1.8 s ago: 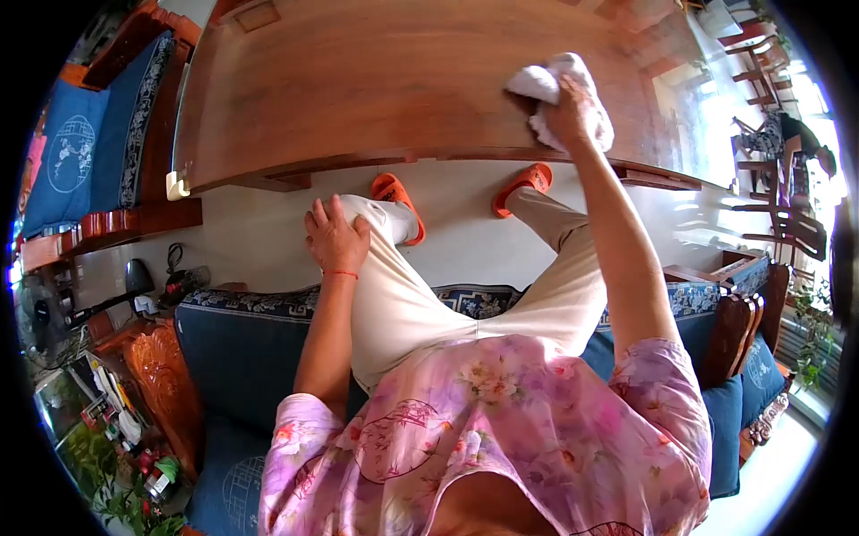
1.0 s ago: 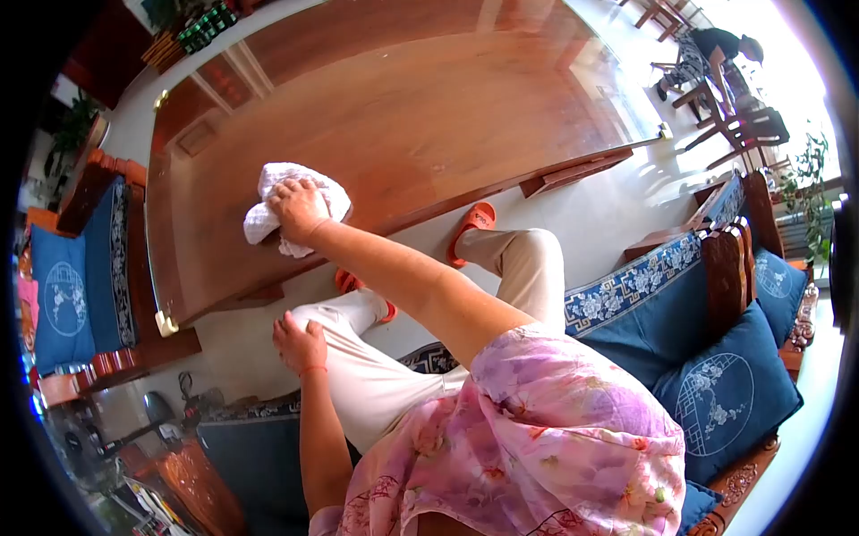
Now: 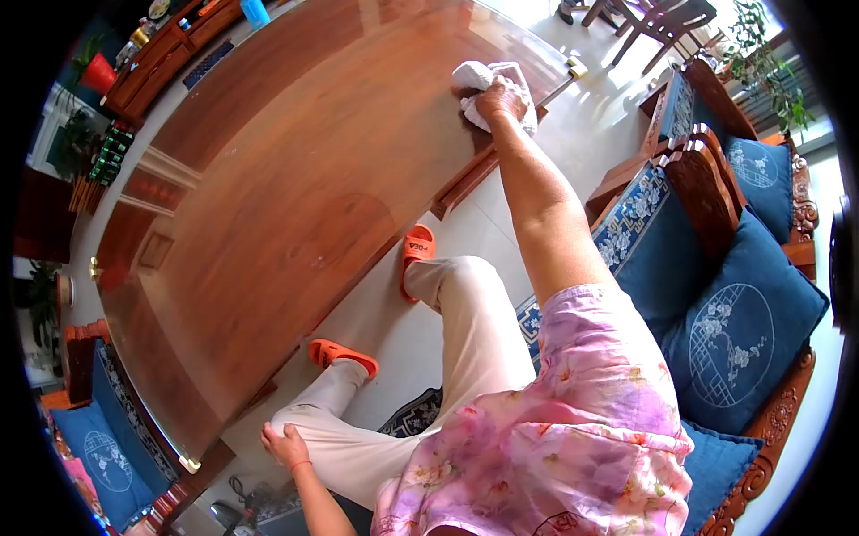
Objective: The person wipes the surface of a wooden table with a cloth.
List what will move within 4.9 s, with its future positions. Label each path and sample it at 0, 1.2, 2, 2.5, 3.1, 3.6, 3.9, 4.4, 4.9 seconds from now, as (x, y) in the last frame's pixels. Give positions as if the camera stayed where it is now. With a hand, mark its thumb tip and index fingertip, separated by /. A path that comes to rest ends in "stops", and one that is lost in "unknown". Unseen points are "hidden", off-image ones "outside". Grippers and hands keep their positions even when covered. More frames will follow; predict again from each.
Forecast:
white cloth: (495, 95) (258, 320) (524, 91) (489, 123) (473, 92) (306, 219) (266, 359) (464, 108) (458, 89)
right hand: (478, 93)/(491, 80) (254, 340)/(238, 318) (511, 91)/(530, 82) (479, 126)/(488, 110) (460, 95)/(467, 83) (296, 232)/(296, 213) (260, 363)/(247, 346) (450, 111)/(463, 86) (442, 90)/(457, 84)

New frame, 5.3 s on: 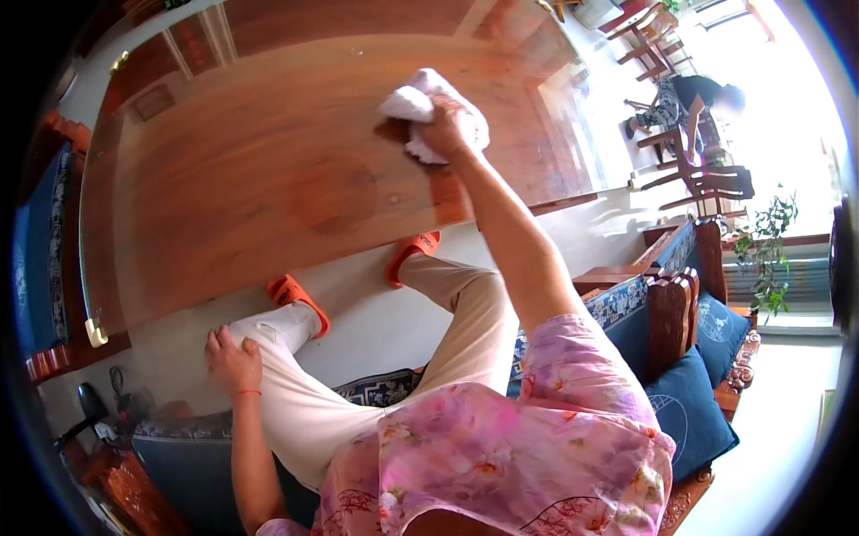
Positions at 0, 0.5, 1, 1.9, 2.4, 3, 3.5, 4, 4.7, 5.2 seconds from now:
white cloth: (436, 115) (265, 238) (473, 181) (528, 179) (288, 226) (114, 313) (107, 316) (201, 288) (517, 181) (398, 192)
left hand: (241, 343)/(222, 329) (244, 346)/(223, 332) (246, 345)/(224, 330) (210, 411)/(195, 405) (217, 434)/(206, 426) (209, 430)/(197, 419) (207, 427)/(197, 415) (210, 427)/(200, 417) (243, 344)/(242, 333) (276, 346)/(275, 338)
right hand: (421, 120)/(423, 105) (258, 267)/(237, 238) (461, 190)/(466, 173) (516, 176)/(527, 167) (288, 239)/(273, 207) (120, 333)/(105, 321) (106, 337)/(96, 321) (199, 309)/(184, 277) (505, 176)/(523, 178) (383, 197)/(398, 181)

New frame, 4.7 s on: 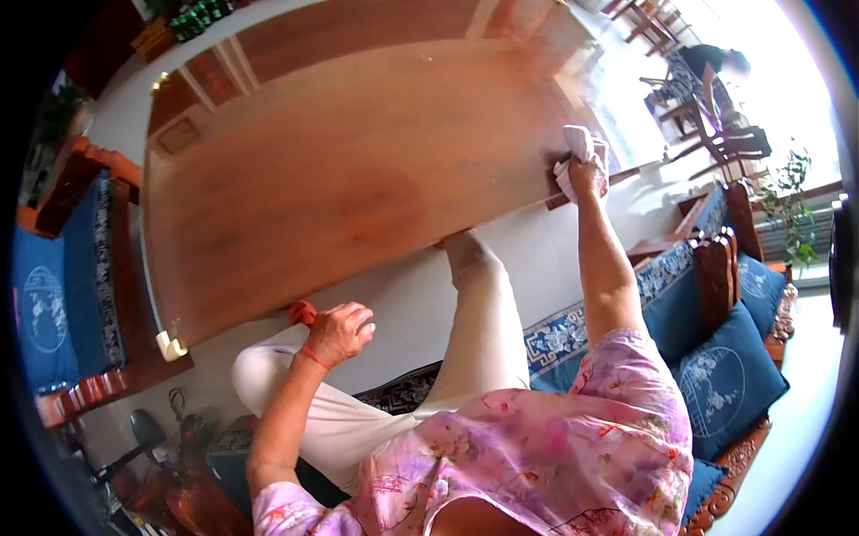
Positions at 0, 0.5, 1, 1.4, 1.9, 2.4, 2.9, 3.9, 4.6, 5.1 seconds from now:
white cloth: (582, 161) (499, 175) (254, 282) (418, 192) (564, 151) (343, 189) (308, 228) (415, 58) (184, 135) (146, 194)
left hand: (368, 327)/(365, 317) (388, 331)/(384, 325) (372, 324)/(370, 309) (379, 319)/(376, 311) (386, 328)/(383, 320) (386, 325)/(387, 317) (378, 324)/(381, 311) (392, 309)/(391, 299) (405, 306)/(413, 295) (402, 293)/(412, 274)
right hand: (573, 157)/(586, 158) (486, 180)/(496, 165) (250, 302)/(232, 277) (409, 208)/(406, 174) (556, 150)/(568, 146) (334, 207)/(333, 185) (306, 253)/(290, 222) (402, 56)/(408, 46) (174, 145)/(178, 133) (142, 212)/(141, 197)

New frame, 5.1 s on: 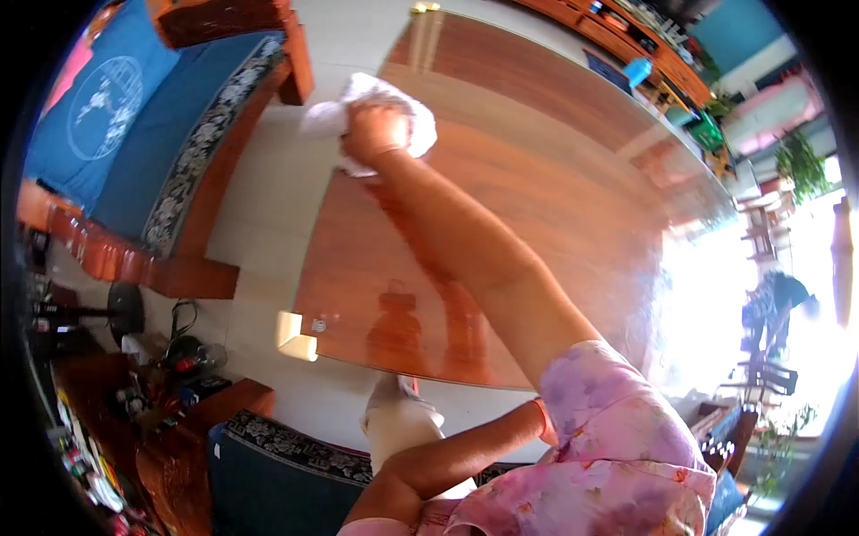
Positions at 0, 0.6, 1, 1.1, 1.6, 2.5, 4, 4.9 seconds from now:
white cloth: (374, 122) (512, 153) (651, 215) (668, 230) (710, 305) (579, 352) (637, 339) (434, 311)
left hand: (581, 421)/(595, 409) (551, 427)/(566, 417) (538, 433)/(539, 423) (535, 434)/(536, 424) (527, 447)/(524, 434) (464, 452)/(465, 439) (641, 354)/(647, 333) (439, 318)/(445, 294)
right hand: (353, 136)/(361, 118) (498, 159)/(510, 145) (644, 210)/(649, 204) (663, 224)/(668, 219) (711, 300)/(715, 306) (557, 364)/(580, 347) (620, 436)/(640, 429) (618, 418)/(627, 412)

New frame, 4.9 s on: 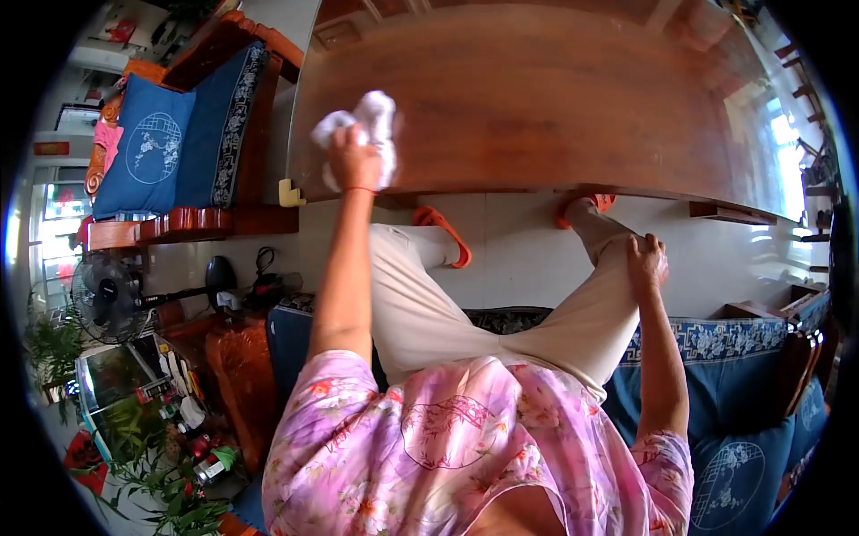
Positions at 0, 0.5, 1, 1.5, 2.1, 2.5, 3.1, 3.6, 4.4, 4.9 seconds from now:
white cloth: (358, 141) (619, 147) (384, 142) (313, 140) (320, 49) (324, 59) (326, 177) (328, 72) (360, 60) (381, 174)
left hand: (366, 145)/(361, 127) (638, 167)/(632, 151) (386, 148)/(386, 128) (317, 142)/(306, 130) (322, 47)/(320, 38) (322, 59)/(325, 46) (328, 181)/(328, 162) (330, 66)/(328, 63) (361, 58)/(365, 52) (386, 177)/(391, 160)

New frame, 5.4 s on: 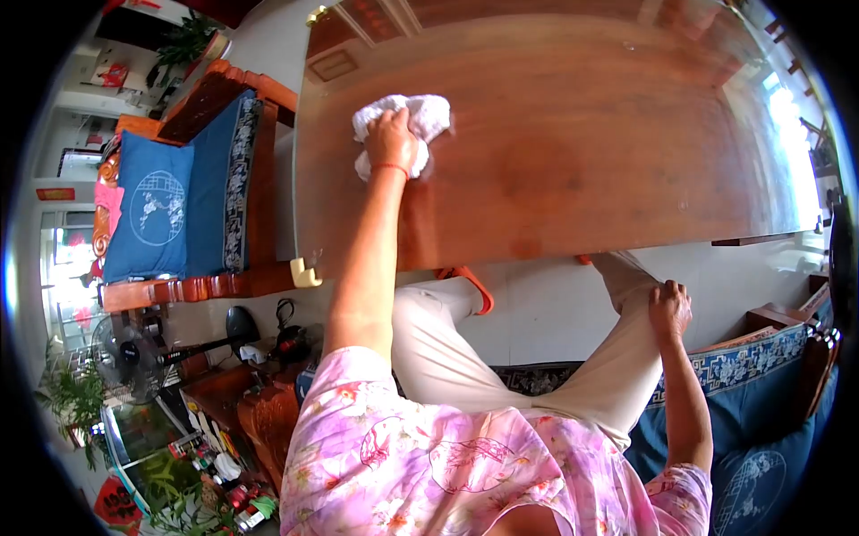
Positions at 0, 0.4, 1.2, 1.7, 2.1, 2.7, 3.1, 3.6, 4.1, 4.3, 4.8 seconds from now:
white cloth: (400, 131) (391, 59) (431, 220) (467, 186) (440, 57) (463, 83) (502, 225) (511, 174) (502, 27) (518, 17) (585, 152)
left hand: (402, 126)/(407, 113) (389, 54)/(390, 45) (431, 225)/(442, 207) (471, 186)/(479, 167) (447, 45)/(437, 47) (467, 81)/(468, 75) (506, 226)/(515, 212) (516, 172)/(523, 157) (512, 18)/(501, 13) (528, 17)/(523, 5) (590, 156)/(590, 150)

